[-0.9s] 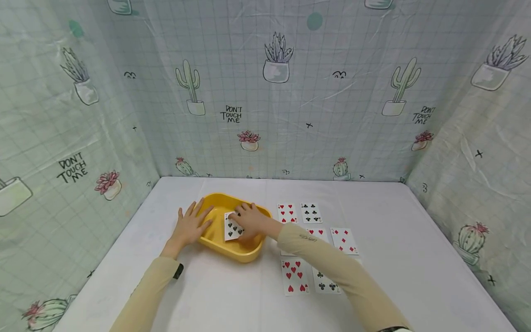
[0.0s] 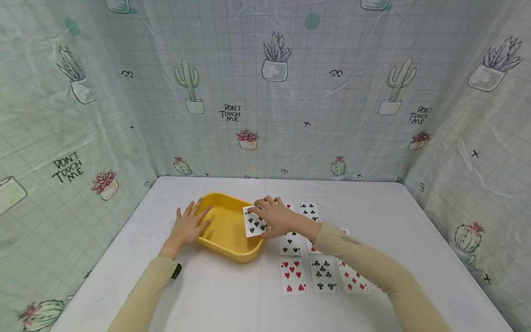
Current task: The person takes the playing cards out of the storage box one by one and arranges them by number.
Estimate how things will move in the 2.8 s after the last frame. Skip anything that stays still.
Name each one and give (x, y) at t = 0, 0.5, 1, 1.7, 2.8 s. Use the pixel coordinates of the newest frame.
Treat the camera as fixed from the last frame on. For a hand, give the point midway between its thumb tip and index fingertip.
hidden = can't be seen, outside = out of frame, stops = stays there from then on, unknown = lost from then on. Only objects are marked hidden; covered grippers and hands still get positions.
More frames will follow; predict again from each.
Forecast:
eight of spades playing card: (256, 221) (281, 222) (305, 236) (343, 254) (379, 272)
right hand: (252, 223) (277, 225) (302, 238) (343, 255) (378, 271)

